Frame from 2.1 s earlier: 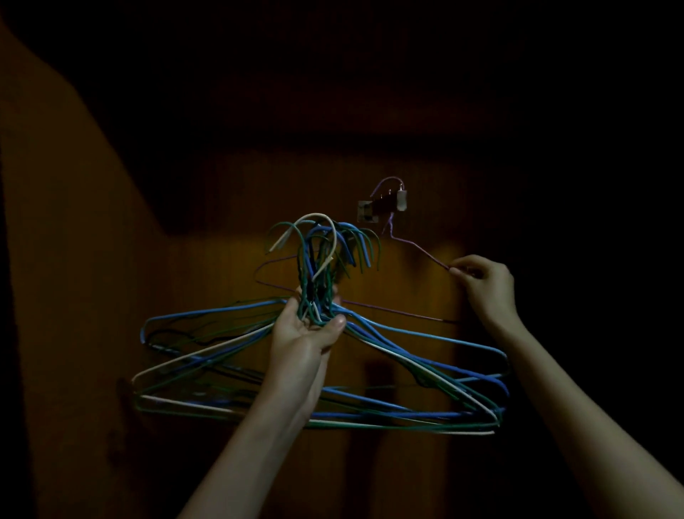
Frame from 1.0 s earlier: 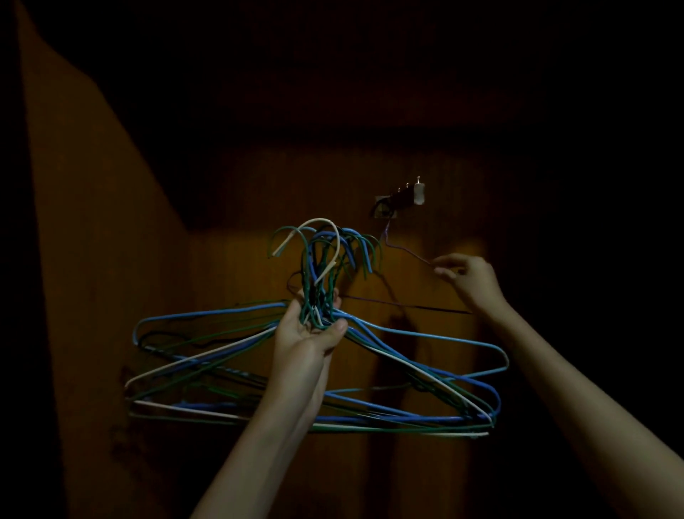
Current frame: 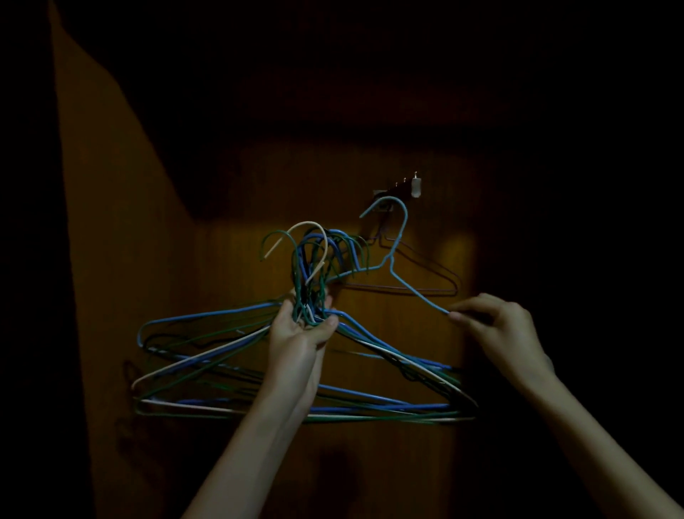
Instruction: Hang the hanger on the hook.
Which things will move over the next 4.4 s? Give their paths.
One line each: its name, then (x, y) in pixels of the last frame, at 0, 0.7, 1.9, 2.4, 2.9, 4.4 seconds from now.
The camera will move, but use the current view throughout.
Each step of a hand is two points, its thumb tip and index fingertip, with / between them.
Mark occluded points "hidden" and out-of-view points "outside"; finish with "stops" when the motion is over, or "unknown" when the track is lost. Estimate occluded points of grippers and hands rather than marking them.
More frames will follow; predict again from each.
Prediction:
bunch of wire hangers: (308, 347) (317, 321) (318, 323) (334, 348) (334, 361) (331, 496)
light blue wire hanger: (387, 305) (399, 252) (384, 259) stops
thin green wire hanger: hidden hidden hidden hidden (391, 337) (401, 459)
left hand: (334, 323)/(295, 290) (340, 297)/(323, 265) (340, 301)/(316, 268) (360, 323)/(343, 286) (358, 338)/(326, 299) (368, 465)/(345, 395)
right hand: (446, 316)/(443, 313) (439, 254)/(439, 252) (407, 261)/(404, 256) (374, 320)/(366, 319) (415, 318)/(408, 320) (411, 384)/(403, 383)

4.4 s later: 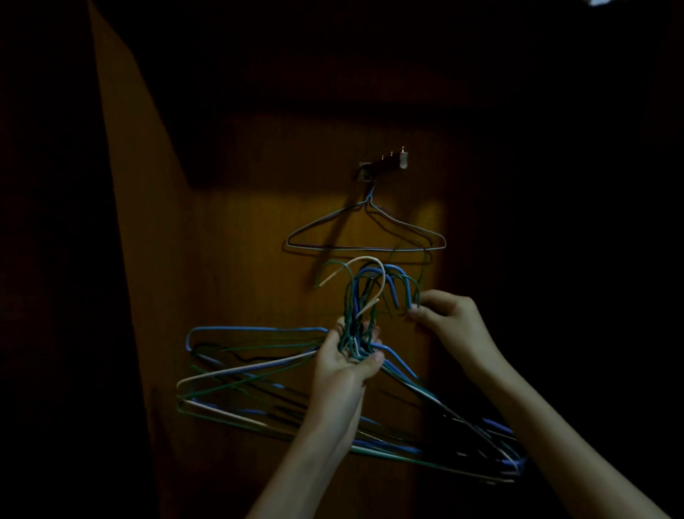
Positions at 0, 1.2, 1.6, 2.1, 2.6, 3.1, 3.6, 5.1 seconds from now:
bunch of wire hangers: (353, 383) (338, 322) (343, 281) (339, 268) (338, 265) (341, 284) (347, 302) (352, 341)
thin green wire hanger: (404, 348) (403, 277) (402, 226) (379, 224) (371, 229) (369, 224) stops
blue wire hanger: hidden hidden hidden hidden hidden hidden (352, 295) (390, 330)
left hand: (379, 359)/(356, 319) (363, 300)/(336, 271) (365, 262)/(342, 235) (359, 247)/(333, 222) (357, 247)/(343, 223) (362, 265)/(343, 239) (367, 282)/(348, 253) (377, 318)/(357, 284)
right hand: (405, 306)/(400, 306) (454, 278)/(453, 276) (450, 223)/(449, 219) (412, 219)/(412, 218) (404, 226)/(405, 222) (390, 252)/(386, 249) (374, 272)/(372, 271) (390, 307)/(398, 309)

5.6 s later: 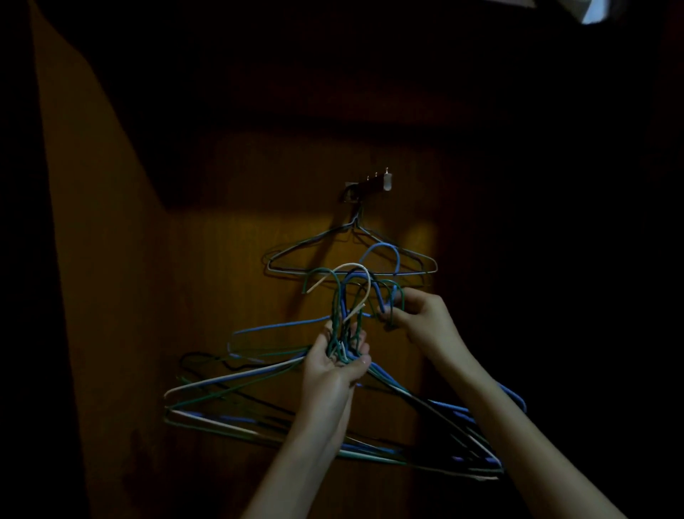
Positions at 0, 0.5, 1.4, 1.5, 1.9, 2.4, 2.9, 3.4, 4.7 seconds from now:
bunch of wire hangers: (339, 385) (335, 373) (312, 317) (310, 313) (307, 304) (308, 290) (317, 295) (316, 307) (324, 349)
blue wire hanger: (379, 348) (368, 352) (393, 252) (391, 252) (371, 249) (359, 249) stops
left hand: (368, 363)/(347, 323) (362, 352)/(334, 316) (335, 295)/(314, 262) (333, 291)/(316, 260) (329, 281)/(306, 256) (327, 270)/(315, 245) (334, 275)/(306, 253) (335, 281)/(305, 265) (347, 318)/(320, 295)
right hand: (377, 308)/(376, 305) (376, 329)/(383, 323) (446, 251)/(447, 247) (442, 249)/(442, 246) (409, 239)/(410, 241) (396, 241)/(395, 239) (393, 245)/(394, 240) (340, 282)/(333, 283) (349, 302)/(341, 283)

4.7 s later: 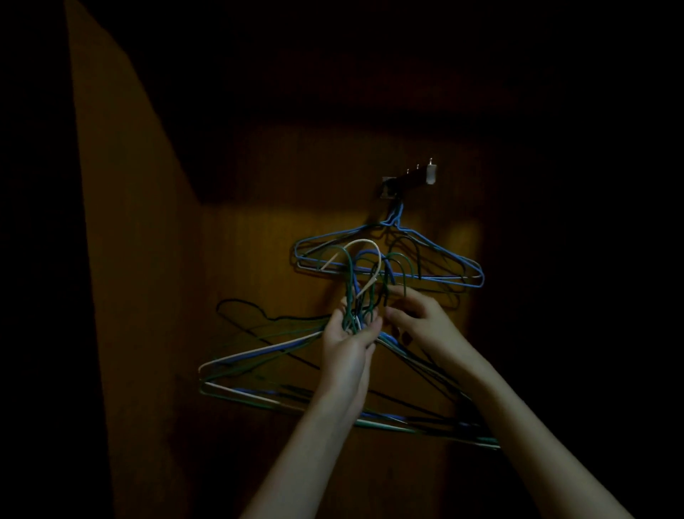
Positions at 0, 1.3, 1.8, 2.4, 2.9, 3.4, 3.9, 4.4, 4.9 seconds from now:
bunch of wire hangers: (353, 357) (356, 381) (358, 371) (355, 340) (354, 309) (340, 289) (335, 286) (336, 294) (341, 310)
black wire hanger: (363, 348) (407, 368) (392, 338) (384, 321) (418, 256) (402, 242) (388, 248) stops
left hand: (380, 325)/(351, 297) (382, 348)/(355, 316) (385, 344)/(358, 312) (377, 313)/(351, 284) (379, 282)/(360, 258) (364, 261)/(338, 240) (357, 259)/(336, 239) (356, 267)/(332, 249) (359, 278)/(343, 263)
right hand: (382, 306)/(374, 285) (406, 340)/(413, 341) (388, 301)/(389, 302) (421, 328)/(420, 321) (458, 254)/(458, 248) (442, 238)/(437, 234) (419, 239)/(418, 238) (416, 243)/(417, 242) (366, 287)/(359, 286)

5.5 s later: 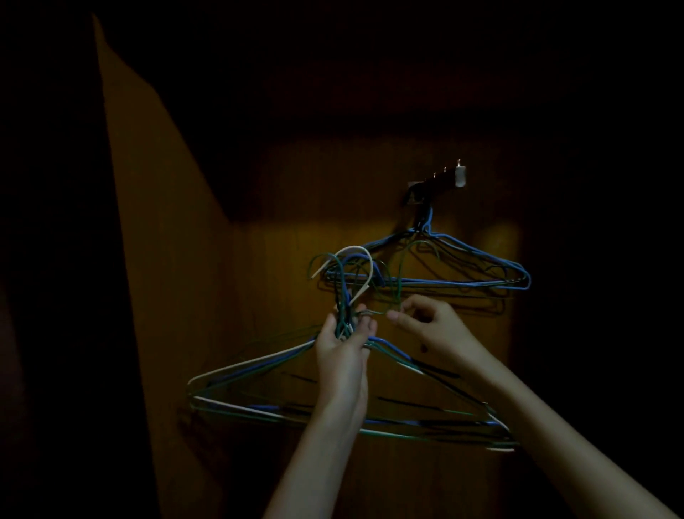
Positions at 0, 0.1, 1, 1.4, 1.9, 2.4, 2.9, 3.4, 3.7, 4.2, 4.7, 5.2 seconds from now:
bunch of wire hangers: (348, 362) (353, 373) (349, 422) (359, 431) (370, 374) (376, 326) (370, 305) (375, 297) (374, 298) (374, 311) (372, 325) (363, 351)
green wire hanger: (393, 348) (396, 355) (413, 387) (389, 405) (404, 345) (469, 263) (433, 259) (425, 263) (422, 266) stops
dark blue wire hanger: hidden hidden hidden hidden hidden hidden hidden hidden hidden hidden (383, 329) (374, 352)
left hand: (370, 325)/(343, 306) (377, 334)/(348, 314) (372, 371)/(355, 342) (380, 376)/(352, 349) (392, 330)/(376, 308) (393, 287)/(365, 276) (385, 269)/(362, 258) (388, 264)/(371, 250) (389, 270)/(377, 251) (388, 279)/(370, 265) (389, 298)/(368, 278) (381, 315)/(365, 293)
right hand: (386, 312)/(391, 318) (391, 315)/(383, 314) (407, 350)/(411, 355) (378, 349)/(374, 350) (471, 334)/(470, 333) (534, 256)/(530, 253) (481, 243)/(480, 244) (468, 250)/(466, 250) (463, 251)/(462, 253) (456, 256)/(458, 249) (406, 300)/(402, 297) (386, 326)/(386, 327)

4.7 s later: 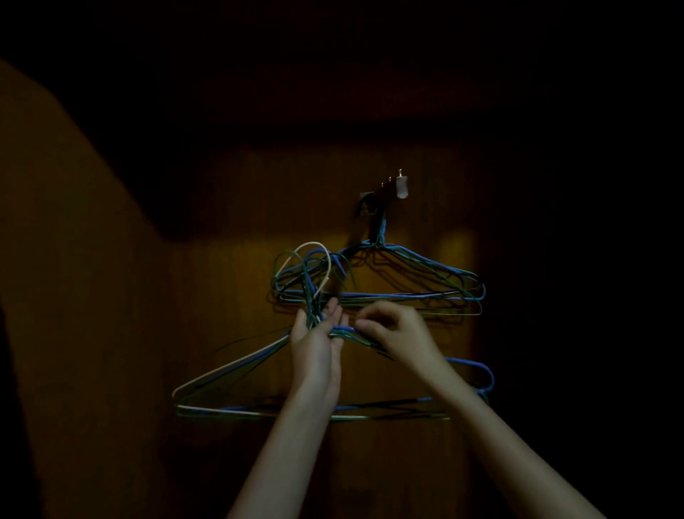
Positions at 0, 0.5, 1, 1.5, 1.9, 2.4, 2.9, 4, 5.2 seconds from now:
bunch of wire hangers: (320, 351) (308, 383) (303, 410) (322, 460) (307, 484) (291, 487) (310, 455) (318, 332) (324, 319)
dark blue wire hanger: (331, 355) (319, 385) (352, 383) (391, 416) (394, 472) (374, 459) (360, 408) (403, 271) (377, 272)
left hand: (336, 320)/(315, 298) (326, 341)/(310, 316) (324, 368)/(302, 339) (347, 405)/(336, 359) (330, 432)/(319, 376) (314, 439)/(300, 384) (332, 401)/(316, 353) (338, 296)/(316, 271) (336, 290)/(320, 271)
right hand: (356, 321)/(351, 318) (332, 353)/(331, 354) (374, 348)/(370, 348) (384, 355)/(375, 350) (383, 391)/(375, 382) (362, 407)/(366, 409) (350, 346)/(344, 354) (459, 270)/(458, 268) (412, 262)/(413, 264)

